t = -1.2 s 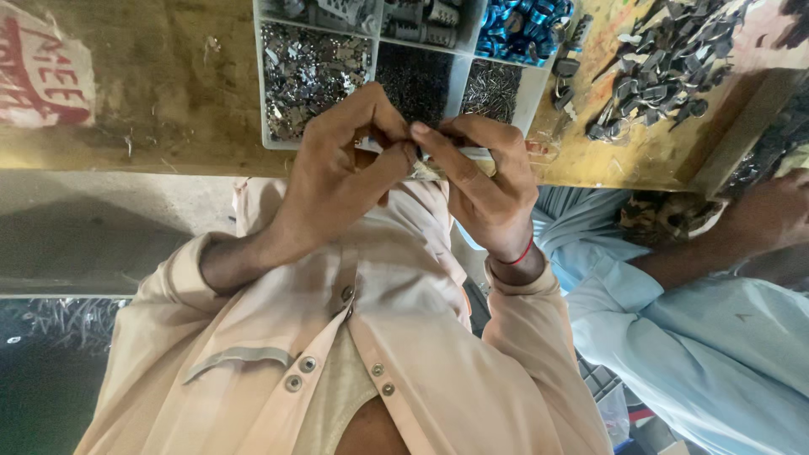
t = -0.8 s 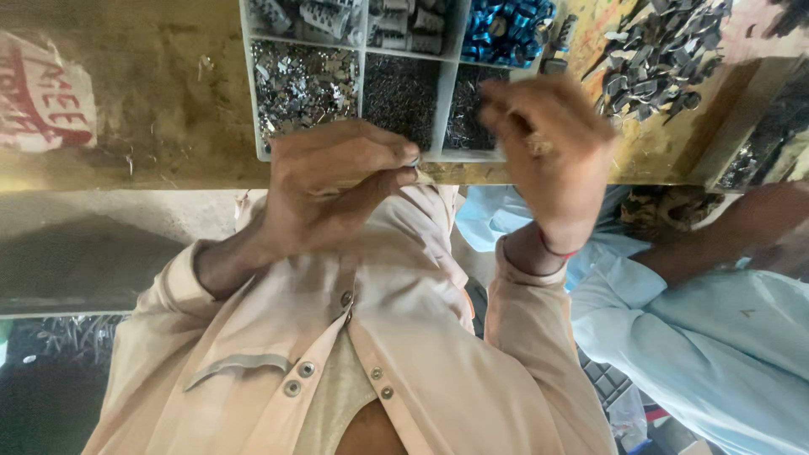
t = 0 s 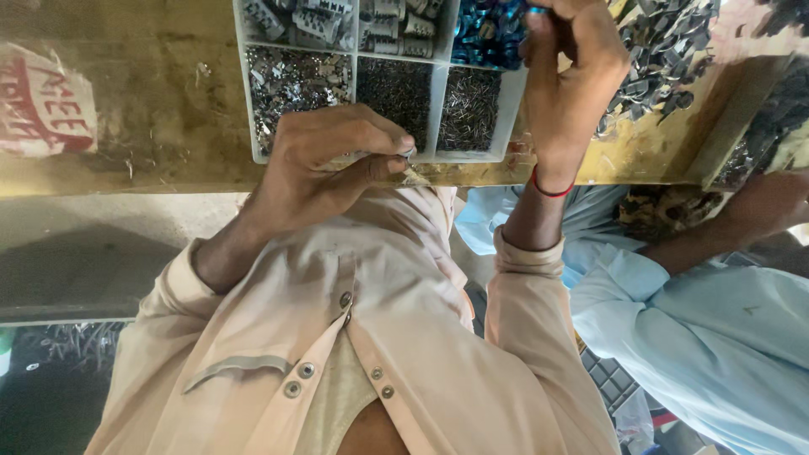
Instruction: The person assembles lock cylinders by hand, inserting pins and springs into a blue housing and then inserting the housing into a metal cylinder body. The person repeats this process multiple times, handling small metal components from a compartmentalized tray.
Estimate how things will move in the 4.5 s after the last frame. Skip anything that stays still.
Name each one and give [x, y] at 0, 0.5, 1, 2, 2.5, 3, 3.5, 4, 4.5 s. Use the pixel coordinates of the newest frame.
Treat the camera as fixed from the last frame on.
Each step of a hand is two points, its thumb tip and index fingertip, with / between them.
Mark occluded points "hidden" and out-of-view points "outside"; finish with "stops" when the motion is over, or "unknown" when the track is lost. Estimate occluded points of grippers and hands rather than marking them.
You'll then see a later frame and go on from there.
grey slotted lock cylinder core: [407, 152] [411, 143] [415, 164] [393, 136] [425, 165] [422, 160] [420, 155] [448, 164] [441, 177]
shiny blue cylinder cap: [536, 13] [491, 102] [424, 163] [388, 113] [436, 166] [417, 153] [443, 160] [465, 163] [461, 178]
black-headed keys with attached lock cylinder: [545, 67] [545, 67] [545, 67] [543, 71] [499, 139] [428, 122] [448, 172] [440, 192] [439, 201]
left hand: [398, 162]/[398, 152] [407, 168]/[403, 158] [406, 181]/[410, 164] [375, 139]/[391, 111] [430, 167]/[434, 139] [416, 169]/[413, 130] [426, 172]/[426, 134] [429, 179]/[426, 156] [418, 192]/[414, 166]
right hand: [533, 14]/[540, 9] [481, 120]/[504, 81] [435, 164]/[438, 137] [540, 114]/[562, 101] [488, 165]/[554, 150] [393, 200]/[444, 136] [429, 189]/[446, 130] [453, 186]/[454, 149] [442, 196]/[456, 160]

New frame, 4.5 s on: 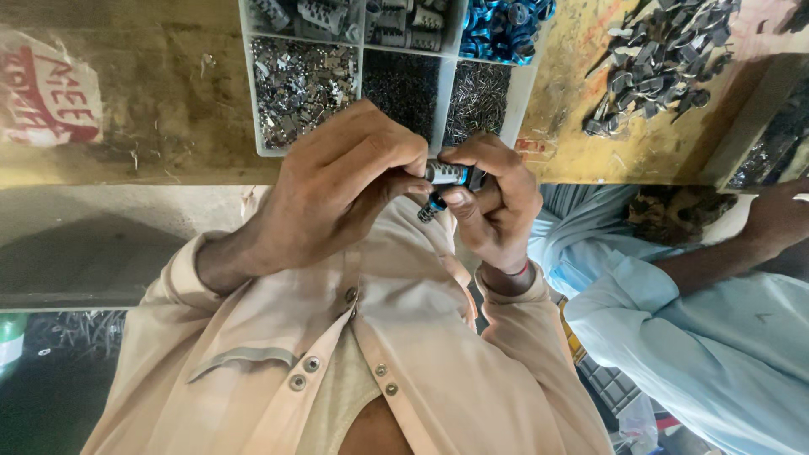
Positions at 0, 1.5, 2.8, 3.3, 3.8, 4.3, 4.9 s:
grey slotted lock cylinder core: [444, 173] [426, 195] hidden hidden hidden hidden hidden
shiny blue cylinder cap: [464, 174] [444, 187] hidden hidden hidden hidden hidden
black-headed keys with attached lock cylinder: [441, 197] [415, 223] hidden hidden hidden hidden hidden
left hand: [420, 188]/[416, 161] [254, 125]/[281, 128] [349, 82]/[342, 67] [318, 125]/[313, 117] [324, 116]/[327, 103] [360, 119]/[366, 94] [396, 141]/[401, 116]
right hand: [445, 193]/[460, 157] [444, 210]/[426, 174] [541, 73]/[509, 65] [403, 131]/[413, 119] [434, 103]/[433, 102] [394, 122]/[397, 111] [416, 139]/[428, 122]

